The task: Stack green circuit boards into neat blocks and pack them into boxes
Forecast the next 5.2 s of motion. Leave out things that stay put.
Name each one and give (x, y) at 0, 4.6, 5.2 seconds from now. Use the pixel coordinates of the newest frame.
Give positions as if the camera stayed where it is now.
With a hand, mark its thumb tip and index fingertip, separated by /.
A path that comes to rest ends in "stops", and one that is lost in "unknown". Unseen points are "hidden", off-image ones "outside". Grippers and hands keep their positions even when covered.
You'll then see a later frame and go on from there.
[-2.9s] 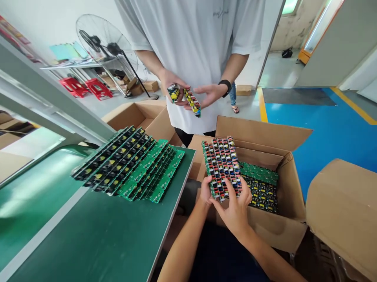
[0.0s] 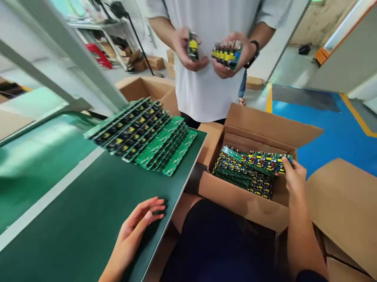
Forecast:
right hand: (280, 157)/(280, 160) (249, 170)/(243, 165) (250, 170)/(243, 165)

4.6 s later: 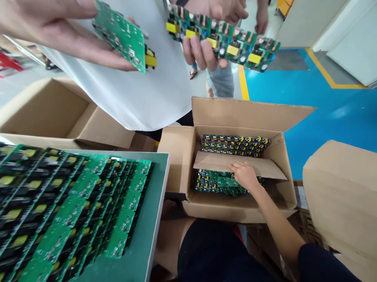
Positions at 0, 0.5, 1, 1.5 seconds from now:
right hand: (236, 172)/(229, 166) (237, 172)/(229, 166) (238, 174)/(229, 168) (231, 174)/(224, 174)

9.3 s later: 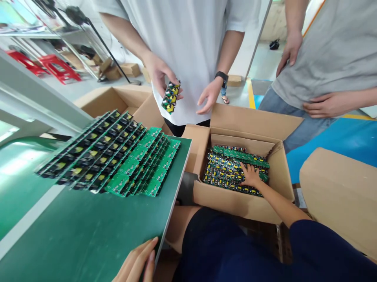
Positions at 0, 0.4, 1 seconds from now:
right hand: (241, 184)/(241, 163) (243, 182)/(242, 165) (249, 178)/(247, 167)

